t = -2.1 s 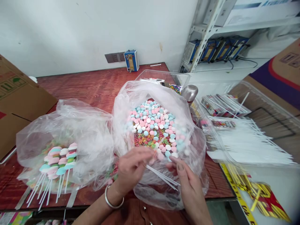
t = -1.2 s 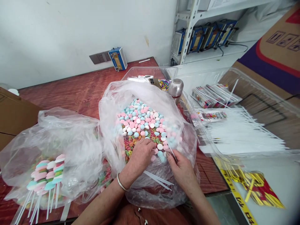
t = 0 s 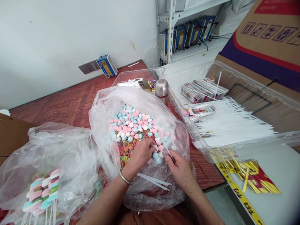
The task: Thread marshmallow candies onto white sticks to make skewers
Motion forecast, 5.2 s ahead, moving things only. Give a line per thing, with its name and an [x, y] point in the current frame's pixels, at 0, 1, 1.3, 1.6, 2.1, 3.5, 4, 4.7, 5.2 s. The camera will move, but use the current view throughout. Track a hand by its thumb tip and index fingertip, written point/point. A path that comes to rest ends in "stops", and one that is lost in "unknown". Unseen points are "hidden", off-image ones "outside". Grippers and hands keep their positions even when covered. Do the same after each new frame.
white plastic stick: [171, 156] [164, 148] [165, 149] [166, 149] [163, 149] [153, 155] [145, 158] stops
pink and white marshmallow: [155, 148] [155, 146] [155, 146] [155, 150] [147, 146] [152, 153] [142, 155] stops
left hand: [155, 148]/[157, 146] [153, 146]/[157, 145] [153, 147]/[154, 146] [157, 151]/[159, 147] [150, 147]/[148, 145] [141, 161]/[145, 149] [127, 149]/[129, 149] [132, 152]/[136, 148] [128, 144]/[129, 145]
right hand: [165, 154]/[164, 161] [159, 147]/[158, 151] [159, 148]/[158, 150] [158, 151]/[157, 151] [158, 153]/[156, 151] [154, 158]/[156, 167] [148, 162]/[147, 166] stops

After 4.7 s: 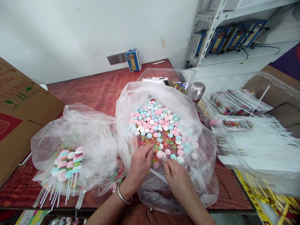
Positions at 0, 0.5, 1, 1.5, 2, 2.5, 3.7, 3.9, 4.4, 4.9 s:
white plastic stick: [163, 158] [164, 157] [165, 158] [167, 157] [170, 157] [176, 153] [184, 144] [184, 144] [185, 147] [178, 162]
pink and white marshmallow: [160, 154] [160, 153] [162, 153] [163, 151] [171, 158] [176, 150] [183, 139] [184, 138] [185, 140] [175, 157]
orange candy ring: hidden [148, 141] [154, 146] [159, 145] [168, 154] [175, 145] [182, 134] [183, 132] [184, 134] [173, 152]
pink and white marshmallow: hidden hidden hidden hidden hidden hidden [168, 133] [173, 140] [175, 145] [165, 136]
left hand: [151, 149]/[155, 146] [148, 140]/[148, 141] [156, 143]/[152, 143] [161, 146]/[161, 144] [171, 153]/[170, 154] [155, 134]/[158, 136] [171, 136]/[170, 129] [178, 142]/[177, 137] [181, 148]/[180, 141] [168, 137]/[167, 132]
right hand: [166, 162]/[162, 166] [166, 161]/[164, 167] [169, 163]/[165, 164] [169, 161]/[164, 157] [172, 163]/[168, 164] [175, 153]/[173, 159] [178, 144]/[174, 145] [178, 143]/[174, 142] [180, 145]/[177, 147] [180, 164]/[178, 175]

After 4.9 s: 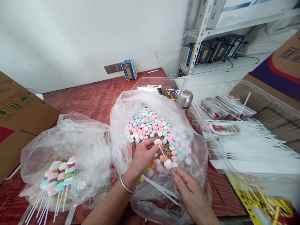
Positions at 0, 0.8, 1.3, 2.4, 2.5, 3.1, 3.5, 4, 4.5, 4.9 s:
white plastic stick: [171, 169] [171, 169] [170, 167] [162, 166] [162, 166] [163, 165] [163, 166] [163, 169] [165, 163] [165, 163]
pink and white marshmallow: [168, 164] [169, 164] [167, 161] [161, 161] [160, 161] [161, 161] [161, 162] [161, 166] [163, 160] [163, 160]
orange candy ring: [165, 159] [167, 158] [166, 154] [157, 158] [157, 158] [158, 158] [158, 159] [158, 162] [160, 157] [160, 157]
pink and white marshmallow: [158, 143] [160, 145] [163, 148] [154, 155] [154, 155] [154, 156] [155, 155] [155, 159] [157, 154] [157, 154]
left hand: [161, 144]/[161, 139] [163, 149]/[163, 141] [165, 152]/[167, 145] [145, 150]/[144, 152] [145, 150]/[145, 152] [149, 149]/[148, 147] [151, 151]/[148, 149] [151, 153]/[150, 151] [146, 148]/[151, 145] [149, 144]/[150, 145]
right hand: [172, 171]/[171, 183] [171, 170]/[170, 177] [169, 166]/[167, 172] [165, 167]/[165, 175] [164, 167]/[165, 175] [166, 167]/[166, 176] [165, 169]/[166, 176] [166, 172]/[165, 179] [167, 166]/[166, 174] [167, 166]/[167, 173]

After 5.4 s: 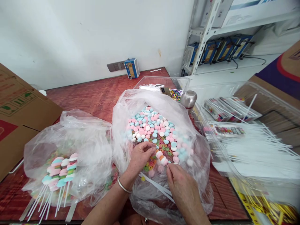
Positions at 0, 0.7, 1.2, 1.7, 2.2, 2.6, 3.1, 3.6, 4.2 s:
white plastic stick: [166, 164] [177, 165] [171, 167] [167, 165] [166, 163] [176, 159] [179, 162] [178, 161] [184, 152]
pink and white marshmallow: [164, 161] [174, 161] [169, 164] [165, 160] [166, 163] [175, 155] [178, 158] [177, 157] [182, 145]
orange candy ring: [161, 157] [171, 158] [166, 160] [163, 157] [169, 154] [174, 152] [177, 154] [176, 154] [182, 141]
pink and white marshmallow: [159, 154] [168, 155] [163, 157] [161, 152] [164, 157] [172, 148] [175, 150] [174, 150] [181, 136]
orange candy ring: hidden hidden [157, 150] [157, 147] [166, 145] [171, 143] [174, 145] [173, 145] [181, 131]
blue and white marshmallow: hidden hidden hidden hidden hidden hidden hidden [163, 134] [171, 147]
left hand: [156, 148]/[155, 147] [154, 150]/[155, 150] [155, 150]/[157, 148] [154, 141]/[156, 141] [161, 146]/[166, 155] [155, 137]/[158, 136] [159, 132]/[161, 134] [162, 135]/[161, 133] [176, 149]/[171, 144]
right hand: [169, 167]/[168, 173] [178, 169]/[178, 174] [173, 169]/[173, 177] [168, 169]/[162, 164] [166, 168]/[162, 161] [174, 159]/[168, 158] [179, 162]/[171, 159] [177, 161]/[170, 160] [177, 151]/[174, 148]

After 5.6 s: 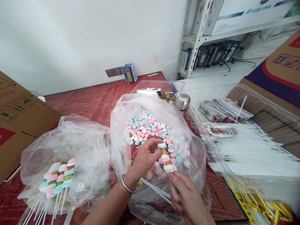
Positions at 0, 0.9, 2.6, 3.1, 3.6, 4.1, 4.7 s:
white plastic stick: [171, 173] [158, 167] hidden [55, 195] stops
pink and white marshmallow: [168, 167] [157, 164] hidden [57, 188] stops
orange candy ring: [167, 163] [156, 161] hidden [58, 183] stops
pink and white marshmallow: [165, 159] [154, 157] hidden [60, 178] stops
orange candy ring: [164, 153] hidden hidden [61, 172] stops
blue and white marshmallow: [162, 146] [150, 147] hidden [62, 166] stops
white plastic stick: hidden hidden [149, 196] [153, 184] [152, 180] [168, 173] [183, 166]
left hand: [163, 150]/[164, 144] [152, 143]/[153, 148] [60, 178]/[56, 172] [116, 174]/[120, 168] [138, 168]/[138, 167] [152, 171]/[159, 163] [142, 145]/[145, 145]
right hand: [168, 172]/[165, 179] [158, 169]/[154, 169] [154, 193]/[153, 185] [157, 185]/[155, 188] [158, 187]/[156, 182] unknown

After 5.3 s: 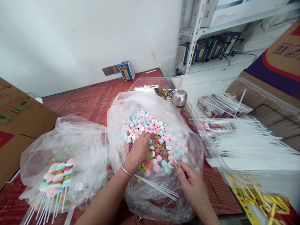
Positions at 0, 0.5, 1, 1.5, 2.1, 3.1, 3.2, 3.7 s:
white plastic stick: [176, 164] [176, 165] [179, 164] [180, 162] [173, 154] [167, 183] [167, 183] [176, 164]
pink and blue marshmallow: hidden hidden hidden [162, 137] [160, 148] [155, 147] [156, 150] hidden
left hand: [145, 140]/[151, 138] [153, 139]/[158, 135] [161, 137]/[164, 135] [161, 139]/[163, 134] [164, 151]/[160, 145] [158, 149]/[157, 144] [158, 152]/[158, 147] [145, 150]/[151, 146]
right hand: [175, 166]/[172, 171] [173, 165]/[172, 173] [178, 165]/[174, 169] [178, 164]/[174, 167] [165, 151]/[164, 151] [158, 164]/[157, 172] [158, 163]/[158, 173] [175, 164]/[175, 169]

